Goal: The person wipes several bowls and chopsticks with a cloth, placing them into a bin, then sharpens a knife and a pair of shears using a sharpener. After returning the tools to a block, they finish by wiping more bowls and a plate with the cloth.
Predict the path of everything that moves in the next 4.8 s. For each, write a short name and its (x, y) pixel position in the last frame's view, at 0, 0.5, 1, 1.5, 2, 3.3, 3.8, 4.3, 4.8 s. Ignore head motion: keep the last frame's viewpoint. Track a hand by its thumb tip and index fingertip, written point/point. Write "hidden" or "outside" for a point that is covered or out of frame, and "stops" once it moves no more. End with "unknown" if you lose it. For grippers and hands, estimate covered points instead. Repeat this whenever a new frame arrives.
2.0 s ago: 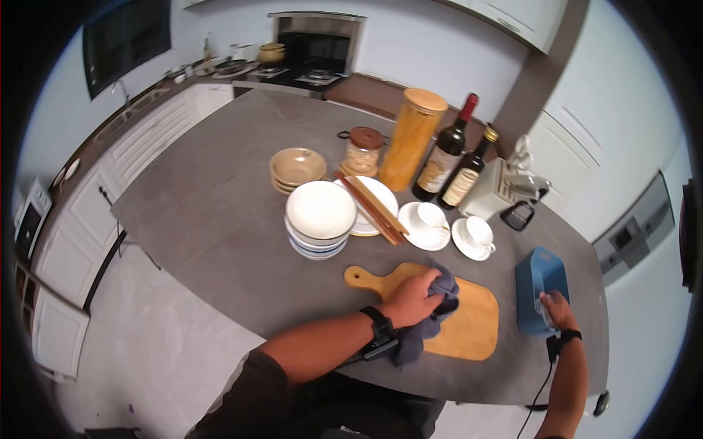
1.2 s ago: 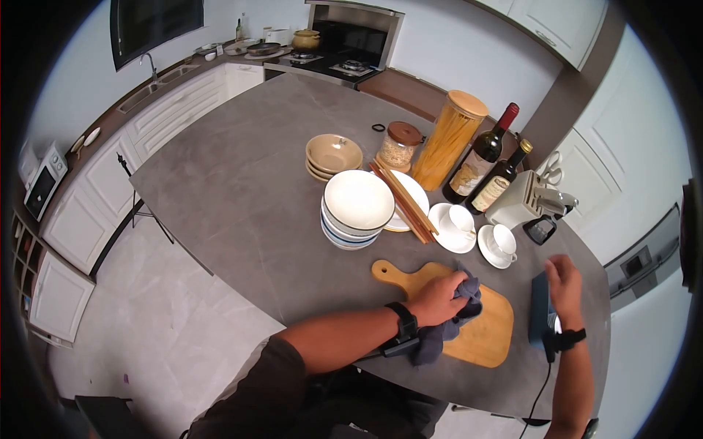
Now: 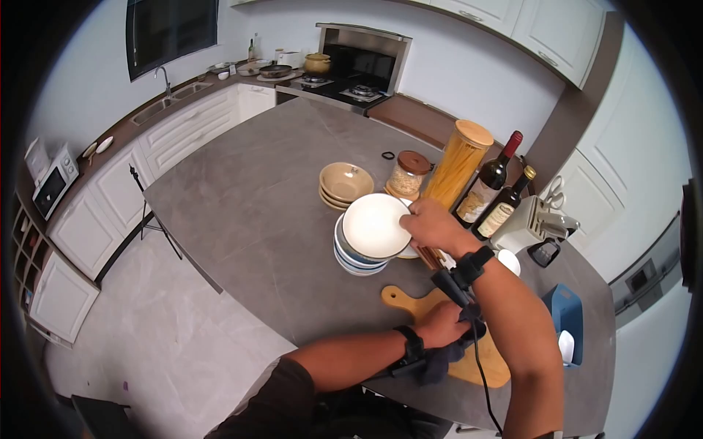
gray-purple cloth: (446, 356) (458, 328) (465, 332) (458, 335) (460, 336) (463, 343) stops
white bowl with thin dark rim: (377, 226) (514, 256) (504, 317) (485, 324) (487, 319) (490, 316) stops
left hand: (467, 321)/(475, 300) (463, 298)/(466, 287) (477, 316)/(484, 289) (463, 313)/(480, 287) (463, 314)/(474, 288) (479, 320)/(485, 291) (472, 320)/(476, 291) stops
right hand: (403, 219)/(408, 228) (530, 259)/(529, 268) (523, 320)/(526, 331) (496, 328)/(495, 317) (498, 331)/(500, 309) (492, 320)/(493, 308) stops

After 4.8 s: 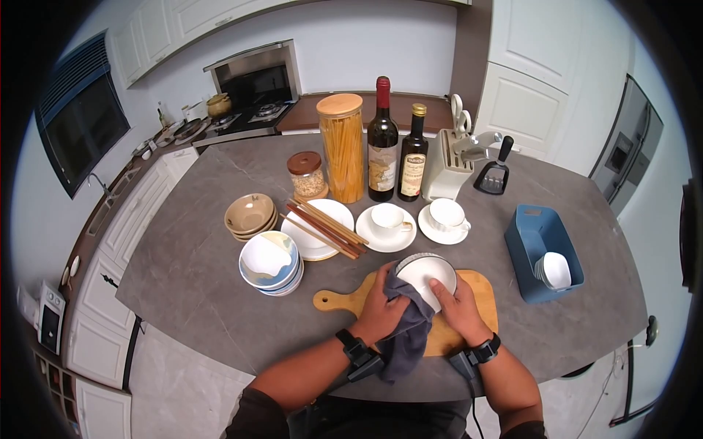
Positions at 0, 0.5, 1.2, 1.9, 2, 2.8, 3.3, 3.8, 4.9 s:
gray-purple cloth: (410, 327) (411, 327) (417, 320) (418, 318) (419, 317) (414, 319) (408, 324) (402, 346) (406, 307)
white bowl with thin dark rim: (425, 281) (426, 281) (534, 214) (537, 232) stops
white bowl with blue and beige pattern: (269, 260) (269, 260) (269, 260) (269, 260) (269, 260) (269, 260) (269, 260) (268, 259) (460, 267)
left hand: (409, 295)/(400, 264) (409, 294)/(400, 264) (411, 300)/(414, 287) (413, 299)/(413, 285) (412, 299)/(413, 284) (414, 301)/(412, 282) (413, 300)/(410, 282) (415, 297)/(412, 280) (412, 278)/(415, 270)
right hand: (433, 282)/(430, 273) (433, 280)/(430, 272) (558, 208)/(560, 202) (557, 231)/(556, 234) (556, 234)/(554, 237) (559, 236)/(559, 233) (507, 196)/(517, 197) (278, 260)/(302, 251) (485, 259)/(495, 268)

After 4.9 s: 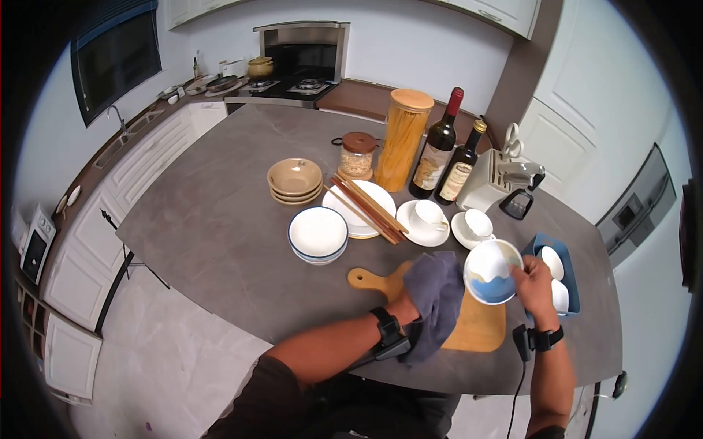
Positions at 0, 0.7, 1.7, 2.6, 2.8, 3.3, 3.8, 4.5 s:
gray-purple cloth: (435, 299) (440, 313) stops
white bowl with blue and beige pattern: (493, 271) (462, 287) (460, 288) (463, 290) (459, 284) stops
left hand: (447, 273)/(449, 266) (438, 282)/(440, 261) (441, 284)/(445, 259) stops
right hand: (514, 268)/(520, 278) (476, 297)/(474, 274) (481, 292)/(475, 268) (483, 293)/(477, 269) (477, 294)/(476, 265) (480, 292)/(475, 268) stops

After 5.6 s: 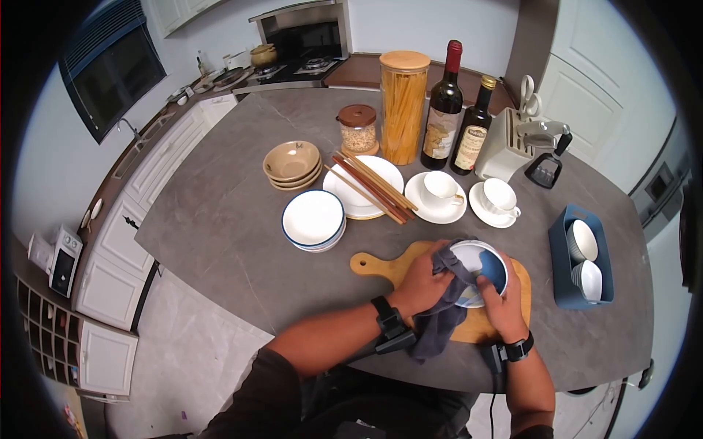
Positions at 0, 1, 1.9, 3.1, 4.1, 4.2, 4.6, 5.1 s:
gray-purple cloth: (445, 304) (452, 299) (453, 297) (454, 297) (452, 298) (452, 298) (451, 301) (439, 323)
white bowl with blue and beige pattern: (478, 273) (513, 245) (590, 239) (582, 236) stops
right hand: (483, 279)/(485, 253) (537, 260)/(544, 224) (605, 247)/(601, 249) (583, 252)/(587, 250) (581, 252)/(586, 252) (580, 252)/(587, 253) (558, 214)/(562, 211) (324, 204)/(350, 195)

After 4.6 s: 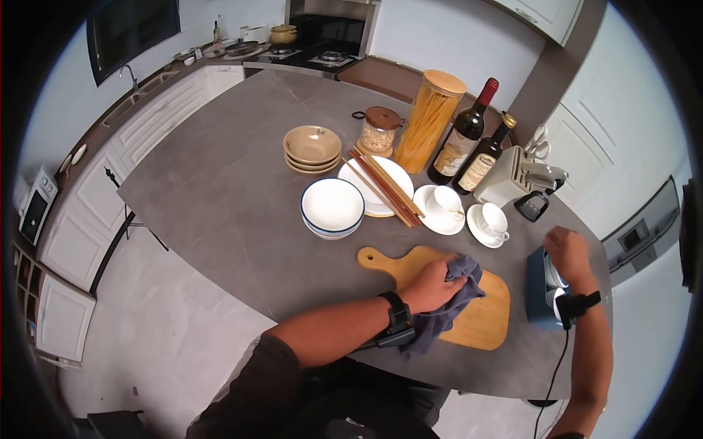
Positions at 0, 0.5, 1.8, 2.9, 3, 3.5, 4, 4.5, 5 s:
gray-purple cloth: (450, 303) (434, 322) (425, 327) (449, 288) (447, 291) (448, 306) (449, 296) stops
white bowl with blue rim: (333, 206) (332, 206) (333, 207) (495, 221) (505, 244) (471, 290) (467, 274) (469, 283) (469, 282)
left hand: (464, 279)/(463, 266) (463, 280)/(466, 257) (457, 291)/(462, 275) (452, 254)/(457, 261) (447, 248)/(454, 252) (459, 279)/(465, 252) (453, 267)/(454, 243) (458, 274)/(462, 250) (457, 275)/(460, 249)
right hand: (547, 243)/(551, 241) (357, 194)/(380, 191) (352, 192)/(360, 184) (514, 214)/(519, 211) (523, 237)/(529, 235) (487, 284)/(486, 278) (485, 278)/(484, 261) (487, 285)/(488, 267) (483, 287)/(481, 272)

